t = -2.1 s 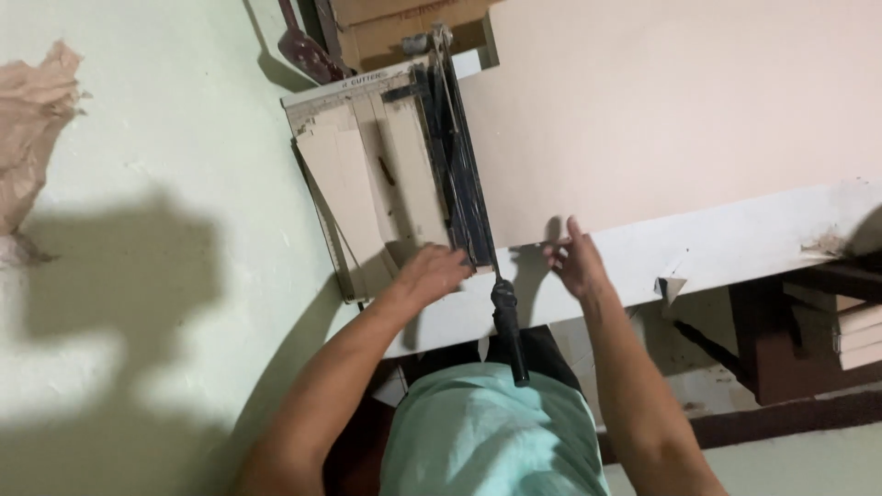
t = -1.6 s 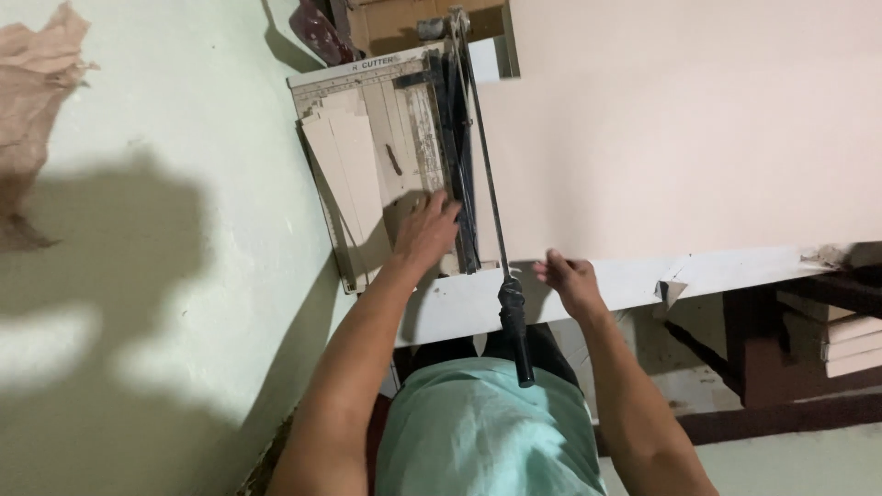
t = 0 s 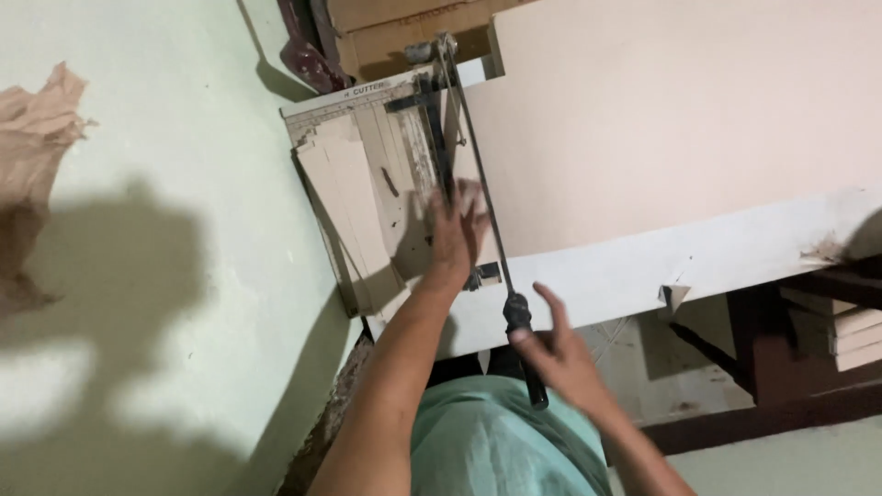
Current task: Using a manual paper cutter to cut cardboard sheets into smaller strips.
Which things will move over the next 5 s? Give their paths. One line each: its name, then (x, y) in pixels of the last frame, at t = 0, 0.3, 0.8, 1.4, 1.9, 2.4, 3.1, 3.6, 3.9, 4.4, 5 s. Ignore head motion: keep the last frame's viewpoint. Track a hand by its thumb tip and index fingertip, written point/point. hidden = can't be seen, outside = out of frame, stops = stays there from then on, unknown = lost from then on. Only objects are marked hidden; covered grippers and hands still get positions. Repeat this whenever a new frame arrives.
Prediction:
large beige cardboard sheet: (678, 138) (682, 141) (663, 165) (668, 145) (668, 145) (689, 150) (657, 146) (681, 144) (681, 144) (690, 184) (667, 143)
narrow cardboard strip: (469, 165) (414, 194) (355, 207) hidden hidden hidden hidden hidden hidden hidden hidden
narrow cardboard strip: hidden hidden hidden hidden (465, 166) (354, 199) (353, 203) hidden hidden hidden hidden
narrow cardboard strip: hidden hidden hidden hidden hidden hidden hidden (465, 175) (467, 181) (339, 204) (339, 204)
left hand: (488, 230)/(487, 225) (453, 287)/(448, 294) (466, 241)/(459, 199) (471, 244)/(458, 184) (470, 225)/(481, 198) (406, 270)/(405, 271) (473, 240)/(458, 183) (473, 238)/(460, 179) (476, 247)/(476, 237) (438, 255)/(435, 253) (475, 247)/(460, 182)
right hand: (518, 332)/(532, 286) (573, 232)/(571, 246) (544, 258)/(539, 269) (498, 330)/(520, 280) (514, 314)/(517, 296) (587, 241)/(592, 255) (545, 250)/(543, 266) (506, 330)/(520, 283) (544, 302)/(536, 284) (570, 268)/(567, 283) (534, 262)/(537, 268)

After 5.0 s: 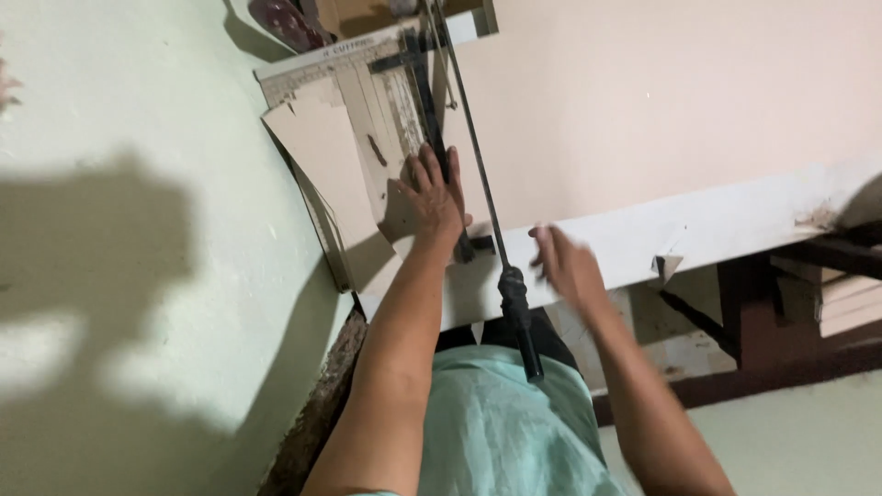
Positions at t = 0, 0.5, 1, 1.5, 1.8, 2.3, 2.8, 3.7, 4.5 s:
large beige cardboard sheet: (668, 113) (668, 113) (691, 106) (675, 141) (662, 99) (655, 100) (654, 93) (675, 102) (645, 102)
narrow cardboard strip: hidden hidden (432, 158) (428, 155) (431, 169) (345, 182) (345, 182) hidden hidden
narrow cardboard strip: hidden hidden hidden hidden hidden hidden hidden (423, 161) (348, 186)
left hand: (468, 217)/(452, 148) (472, 217)/(461, 154) (429, 253)/(425, 262) (437, 194)/(403, 149) (442, 210)/(407, 181) (430, 196)/(403, 154) (463, 214)/(449, 148) (466, 256)/(454, 258) (473, 219)/(453, 158)
right hand: (529, 233)/(532, 239) (502, 316)/(522, 264) (584, 203)/(587, 219) (564, 233)/(564, 252) (550, 202)/(544, 220) (546, 201)/(539, 218) (519, 230)/(524, 223) (570, 198)/(575, 210) (538, 206)/(533, 220)

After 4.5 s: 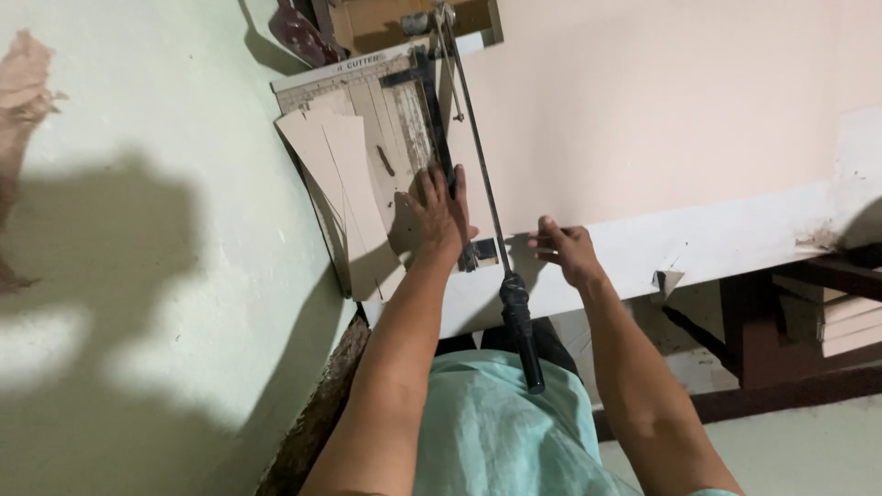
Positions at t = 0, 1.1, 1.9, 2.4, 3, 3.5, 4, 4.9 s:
paper cutter blade arm with black handle: (513, 287) (513, 287) (513, 287) (505, 276) (513, 285) (513, 285) (508, 275) (506, 269)
large beige cardboard sheet: (645, 121) (655, 117) (639, 133) (633, 133) (654, 131) (617, 132) (623, 125) (623, 125)
narrow cardboard strip: hidden (436, 174) (366, 189) hidden hidden hidden hidden hidden
narrow cardboard strip: hidden hidden hidden (466, 159) (378, 185) (365, 185) (365, 185) hidden
left hand: (476, 231)/(458, 171) (467, 276)/(464, 271) (471, 227)/(457, 165) (471, 224)/(458, 164) (437, 265)/(431, 267) (479, 229)/(464, 165) (485, 232)/(460, 161) (477, 233)/(462, 168)
right hand: (540, 219)/(535, 233) (570, 216)/(575, 226) (533, 247)/(533, 258) (505, 307)/(516, 263) (594, 213)/(594, 226) (553, 229)/(548, 240) (501, 312)/(515, 265) (505, 312)/(514, 265)

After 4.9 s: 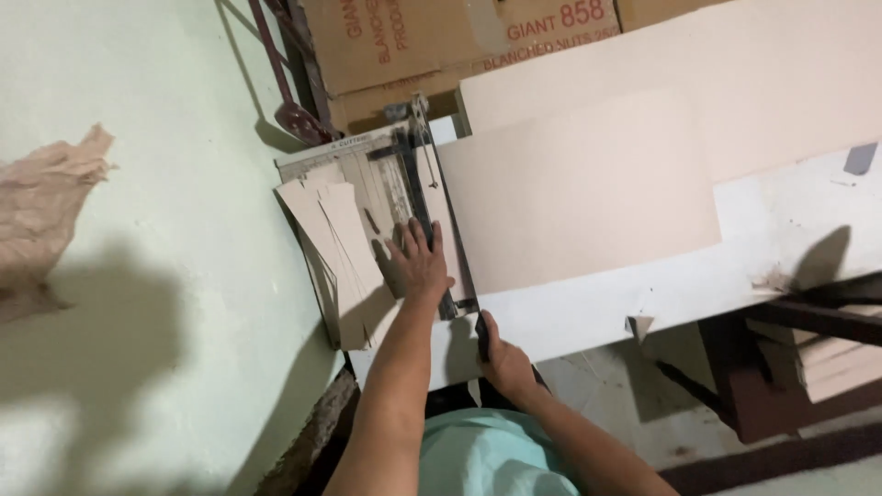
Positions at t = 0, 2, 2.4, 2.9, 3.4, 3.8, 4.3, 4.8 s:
large beige cardboard sheet: (573, 193) (656, 197) (595, 211) (604, 205) (584, 204) (596, 190) (587, 191) (560, 191)
narrow cardboard strip: (441, 218) (346, 251) (352, 247) (341, 244) hidden hidden hidden hidden
left hand: (453, 284)/(437, 227) (404, 307)/(385, 282) (379, 282)/(327, 260) (372, 290)/(319, 271) (421, 277)/(405, 244) (453, 263)/(433, 221) (451, 264)/(433, 208) (447, 265)/(432, 209)
right hand: (482, 359)/(488, 313) (750, 152)/(761, 115) (585, 326)/(588, 312) (571, 268)/(571, 285) (551, 280)/(554, 283) (549, 268)/(550, 268) (542, 273)/(541, 270) (475, 335)/(501, 289)

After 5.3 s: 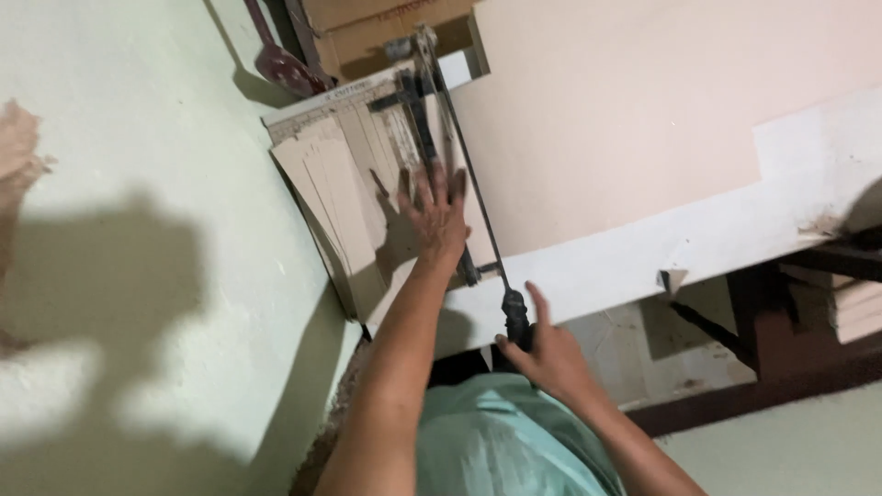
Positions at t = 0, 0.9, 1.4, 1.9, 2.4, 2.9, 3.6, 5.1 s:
paper cutter blade arm with black handle: (513, 303) (512, 295) (512, 295) (512, 295) (504, 283) (517, 296) stops
large beige cardboard sheet: (606, 135) (613, 132) (598, 158) (599, 130) (592, 125) (602, 125) (587, 138) (586, 158)
narrow cardboard strip: (456, 163) (413, 189) (349, 214) hidden hidden hidden hidden hidden
narrow cardboard strip: hidden hidden hidden hidden (451, 159) (424, 187) (354, 207) hidden
left hand: (471, 232)/(455, 177) (471, 276)/(455, 286) (445, 262)/(444, 239) (467, 237)/(446, 172) (467, 234)/(447, 173) (456, 274)/(455, 277) (476, 241)/(453, 179) (426, 271)/(428, 264)
right hand: (502, 340)/(529, 281) (592, 219)/(600, 225) (568, 239)/(569, 249) (549, 236)/(547, 252) (514, 325)/(514, 276) (572, 219)/(584, 230) (549, 231)/(543, 244) (571, 246)/(570, 253)

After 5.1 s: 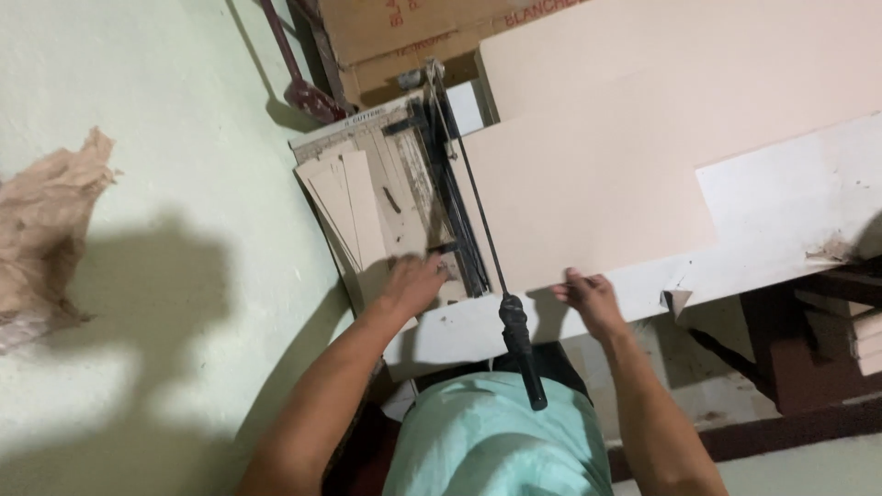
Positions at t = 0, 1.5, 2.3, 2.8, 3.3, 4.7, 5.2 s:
large beige cardboard sheet: (582, 186) (570, 162) (537, 169) (537, 169) (542, 176) (535, 183) (521, 174)
narrow cardboard strip: hidden (437, 209) (372, 222) (372, 222) hidden hidden hidden
narrow cardboard strip: hidden hidden hidden (458, 192) (466, 197) (366, 226) (366, 226)
left hand: (432, 288)/(434, 281) (439, 271)/(440, 274) (470, 257)/(454, 201) (470, 255)/(457, 197) (500, 275)/(498, 279) (463, 260)/(454, 224) (462, 246)/(448, 196)
right hand: (570, 268)/(571, 275) (565, 239)/(577, 251) (521, 261)/(526, 278) (503, 327)/(514, 293) (529, 252)/(522, 247) (547, 262)/(553, 267) (516, 253)/(499, 267)

